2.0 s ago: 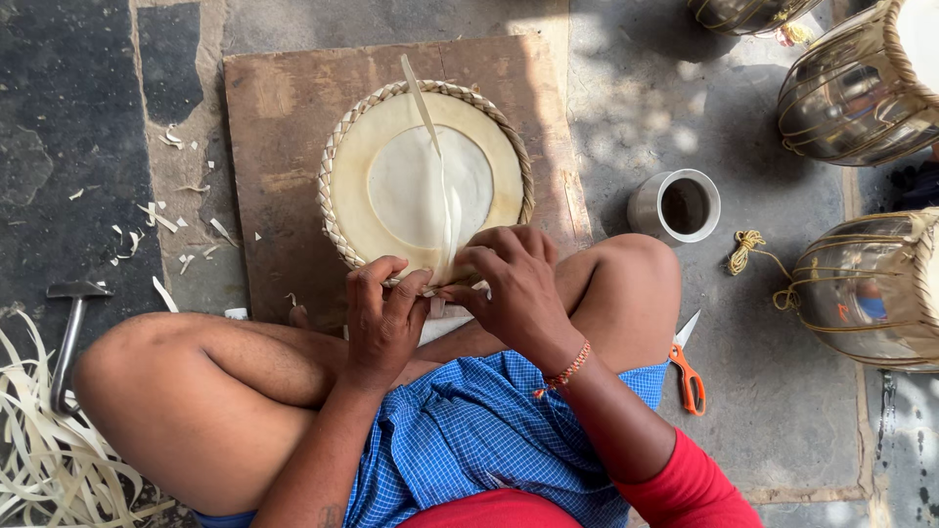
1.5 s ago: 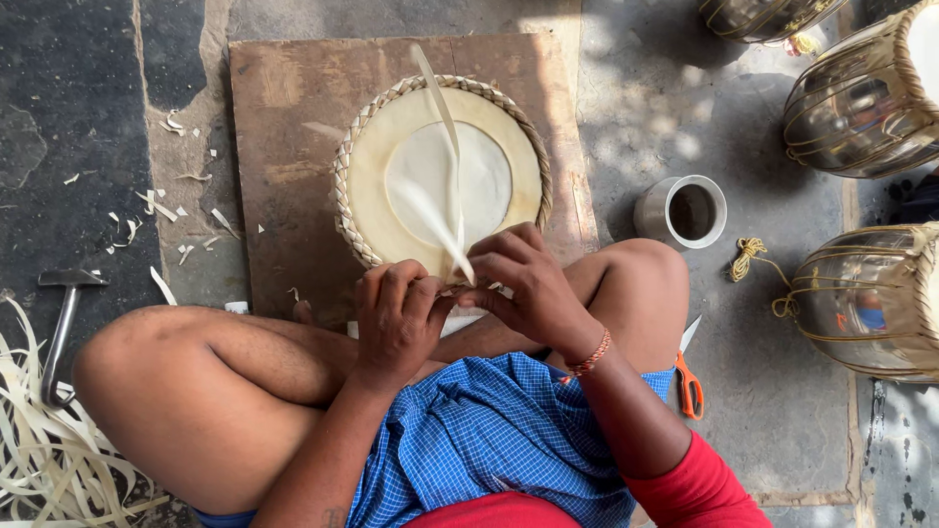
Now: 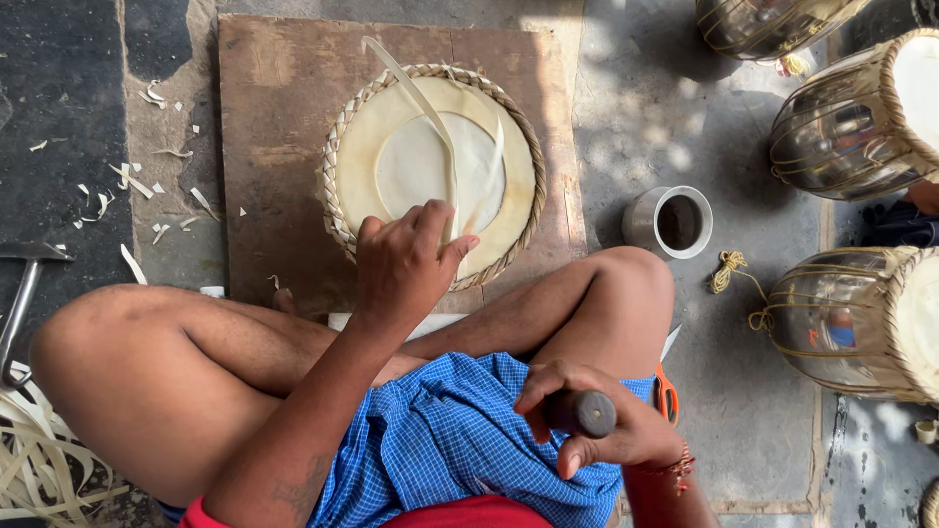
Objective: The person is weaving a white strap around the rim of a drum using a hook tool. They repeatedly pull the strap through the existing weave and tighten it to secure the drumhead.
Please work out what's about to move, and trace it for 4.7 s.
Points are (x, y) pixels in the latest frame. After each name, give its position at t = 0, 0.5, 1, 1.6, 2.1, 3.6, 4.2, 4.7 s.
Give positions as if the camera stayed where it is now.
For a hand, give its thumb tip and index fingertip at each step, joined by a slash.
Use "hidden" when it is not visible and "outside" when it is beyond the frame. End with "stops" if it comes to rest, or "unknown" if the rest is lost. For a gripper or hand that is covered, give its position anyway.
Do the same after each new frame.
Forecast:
metal drum with braided rim: (433, 176) (425, 149) (419, 140) (416, 135) (419, 138) (427, 137) (432, 158) (431, 159)
wooden-handled hook tool: (581, 412) (537, 172) (507, 141) (532, 163) (552, 231) (493, 334) (488, 350) (488, 350)
left hand: (473, 241)/(445, 216) (453, 279)/(463, 250) (451, 264)/(464, 250) (453, 273)/(456, 254) (461, 274)/(449, 265) (462, 264)/(455, 248) stops
right hand: (565, 476)/(518, 405) (558, 133)/(610, 73) (515, 93)/(536, 76) (558, 113)/(576, 104) (569, 244)/(616, 220) (494, 362)/(493, 317) (514, 385)/(530, 294) (514, 378)/(519, 303)

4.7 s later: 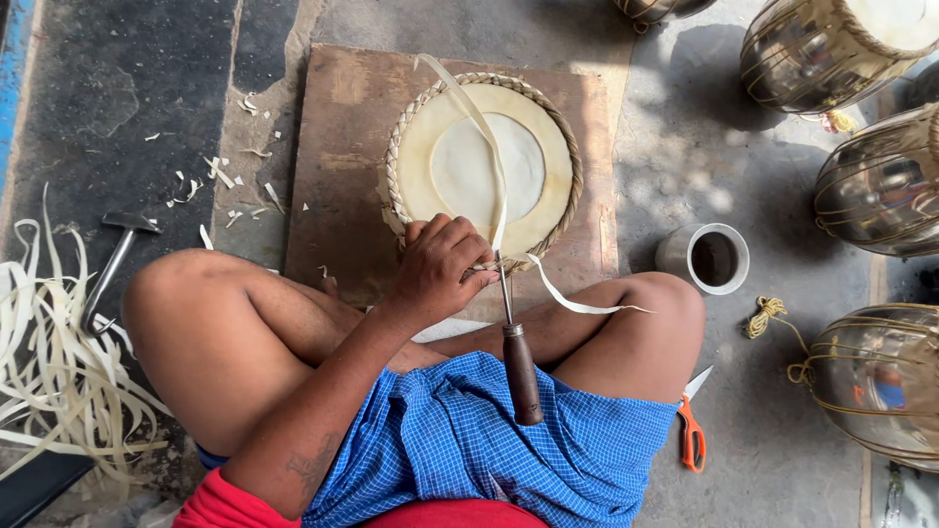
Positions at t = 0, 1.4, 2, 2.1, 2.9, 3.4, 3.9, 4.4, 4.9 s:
metal drum with braided rim: (481, 176) (488, 169) (488, 169) (488, 169) (490, 167) (489, 165) (484, 163) (490, 167) (499, 165)
wooden-handled hook tool: (516, 352) (516, 352) (516, 352) (516, 352) (509, 342) (505, 340) (503, 340) (512, 342) (546, 363)
long white strap: (489, 139) (546, 312) (493, 252) (534, 234) (494, 156) (501, 160) (514, 169) (524, 179) (531, 210)
left hand: (497, 279)/(486, 260) (533, 281)/(549, 252) (526, 315)/(536, 309) (543, 366)/(550, 326) (479, 243)/(464, 242) (481, 243)/(468, 245) (496, 257)/(481, 256) (500, 270)/(494, 262) (508, 289)/(502, 282)
right hand: (541, 376)/(551, 309) (565, 355)/(551, 344) (537, 352)/(530, 347) (540, 353)/(532, 346) (492, 351)/(514, 301) (488, 351)/(491, 314) (486, 349)/(489, 313) (500, 344)/(489, 305) (530, 381)/(530, 341)

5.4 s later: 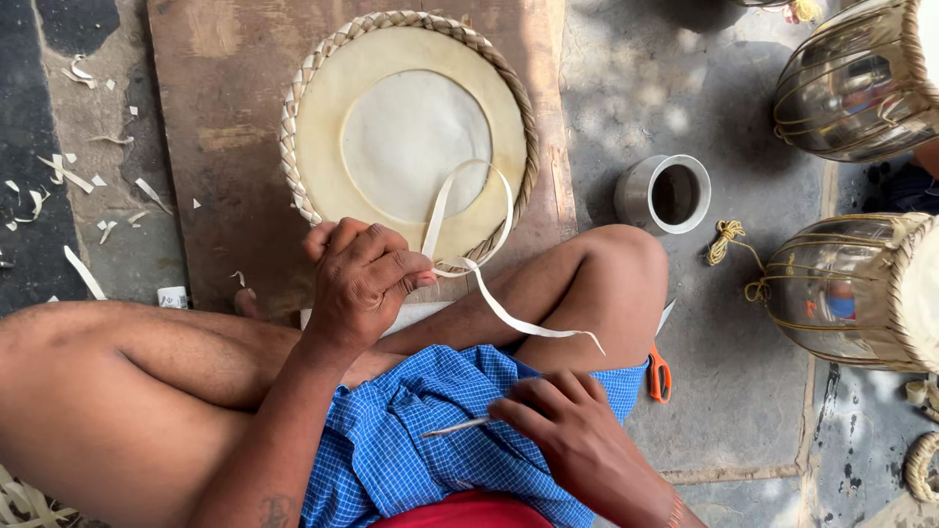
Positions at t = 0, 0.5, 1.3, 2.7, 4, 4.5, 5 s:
metal drum with braided rim: (409, 144) (415, 136) (402, 147) (423, 159) (381, 171) (375, 155) (367, 152)
wooden-handled hook tool: (491, 419) (459, 373) (459, 373) (459, 373) (459, 373) (460, 367) (594, 262)
long white strap: (458, 170) (465, 160) (463, 159) (466, 448) (484, 408) (479, 409) (479, 397)
short white strap: (521, 324) (521, 324) (451, 325) (457, 299) (450, 285) (465, 167) (465, 167)
left hand: (440, 273)/(429, 265) (440, 267)/(429, 257) (425, 261)/(436, 250) (446, 298)/(443, 281) (420, 301)/(422, 303) (427, 302)/(443, 259) (424, 291)/(438, 253)
right hand: (525, 432)/(492, 405) (570, 279)/(586, 240) (453, 290)/(467, 297) (452, 322)/(477, 339) (457, 306)/(461, 301) (487, 375)/(477, 338) (674, 217)/(671, 172)

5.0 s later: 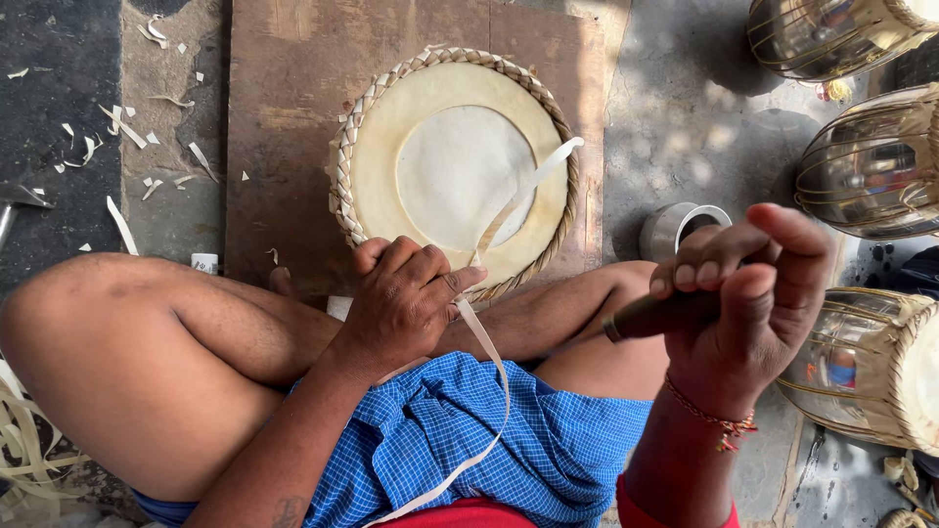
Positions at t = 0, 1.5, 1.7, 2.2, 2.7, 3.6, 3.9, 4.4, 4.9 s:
metal drum with braided rim: (455, 172) (446, 161) (446, 161) (442, 166) (439, 154) (464, 181) (451, 180) (459, 173) (465, 190)
wooden-handled hook tool: (660, 314) (566, 331) (552, 349) (548, 307) (514, 370) (502, 378) (513, 402) stops
long white strap: (503, 418) (504, 399) (500, 402) (502, 409) (498, 384) (517, 470) (489, 454) (450, 414) (494, 456)
short white strap: (521, 195) (521, 195) (521, 195) (521, 195) (521, 195) (521, 195) (559, 229) (514, 316) (535, 276)
left hand: (462, 305)/(484, 271) (465, 291)/(470, 283) (461, 290)/(469, 282) (458, 289)/(467, 285) (458, 288)/(466, 281) (450, 302)/(467, 270) (481, 255)/(476, 252) (475, 255)/(475, 253) (536, 380)/(520, 337)
right hand: (748, 286)/(746, 241) (600, 373)/(564, 319) (567, 391)/(545, 332) (586, 336)/(544, 302) (509, 402)/(519, 352) (514, 367)/(486, 328) (526, 344)/(503, 319) (539, 353)/(517, 348) (535, 350)/(533, 322)

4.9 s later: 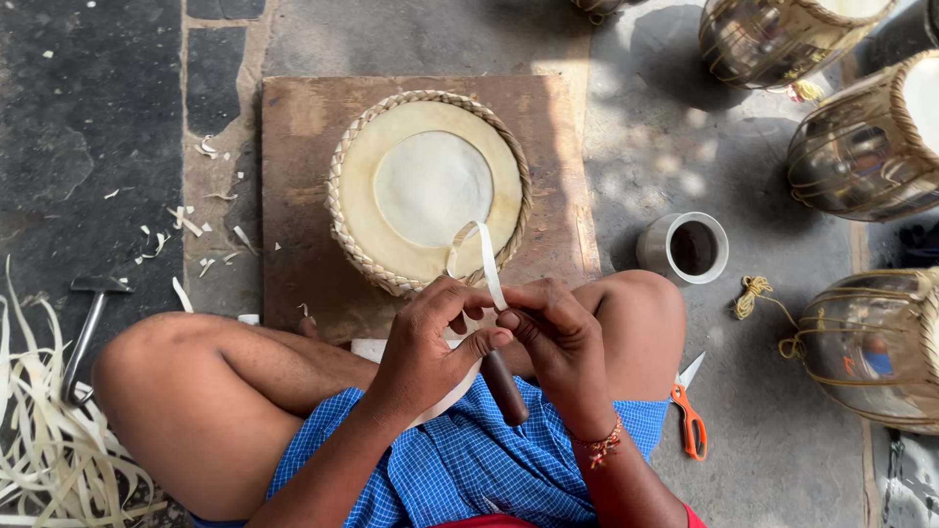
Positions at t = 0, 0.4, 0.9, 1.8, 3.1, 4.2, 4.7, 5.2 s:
metal drum with braided rim: (430, 192) (430, 192) (438, 190) (427, 184) (430, 180) (427, 169) (427, 176) (424, 179)
wooden-handled hook tool: (496, 374) (496, 374) (496, 374) (478, 341) (475, 347) (483, 345) (506, 360) (492, 425)
long white strap: (448, 399) (448, 399) (448, 399) (448, 399) (448, 399) (448, 399) (460, 383) (442, 384)
short white strap: (483, 242) (484, 267) (448, 201) (433, 196) (443, 194) (448, 227) (448, 242) (463, 286)
left hand: (507, 339)/(491, 307) (513, 330)/(498, 325) (438, 263)/(419, 270) (429, 259)/(416, 260) (434, 263)/(425, 270) (452, 271)/(437, 270) (447, 267)/(445, 261) (429, 271)/(432, 262)
right hand: (509, 321)/(503, 296) (513, 332)/(546, 266) (498, 349)/(521, 294) (469, 360)/(462, 326) (455, 361)/(467, 323) (492, 248)/(484, 232) (494, 392)/(499, 353) (507, 423)/(489, 414)

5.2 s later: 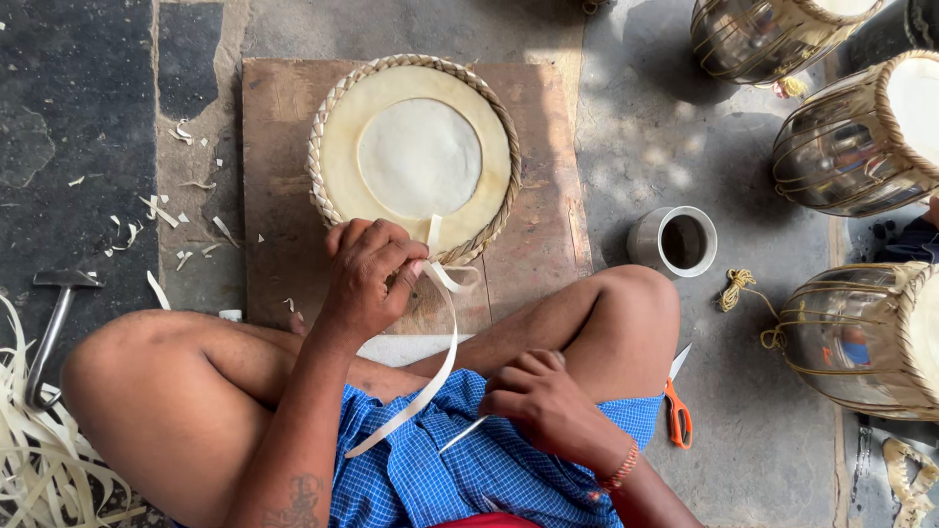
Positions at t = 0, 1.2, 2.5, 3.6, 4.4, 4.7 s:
metal drum with braided rim: (414, 161) (415, 136) (445, 171) (415, 149) (411, 146) (419, 139)
wooden-handled hook tool: (487, 417) (317, 235) (569, 328) (508, 175) (480, 168) (474, 154)
long white strap: (437, 378) (441, 376) (433, 29) (354, 39) (353, 37) (348, 43)
short white strap: (458, 276) (500, 319) (500, 76) (437, 11) outside (420, 17)
left hand: (420, 259)/(423, 250) (417, 249)/(424, 233) (504, 99)/(472, 112) (450, 94)/(417, 100) (467, 118)/(413, 92) (459, 102)/(419, 92)
right hand: (502, 414)/(485, 405) (379, 304)/(373, 292) (576, 325)/(563, 284) (516, 213)/(497, 162) (474, 208)/(484, 158) (470, 194)/(480, 138)

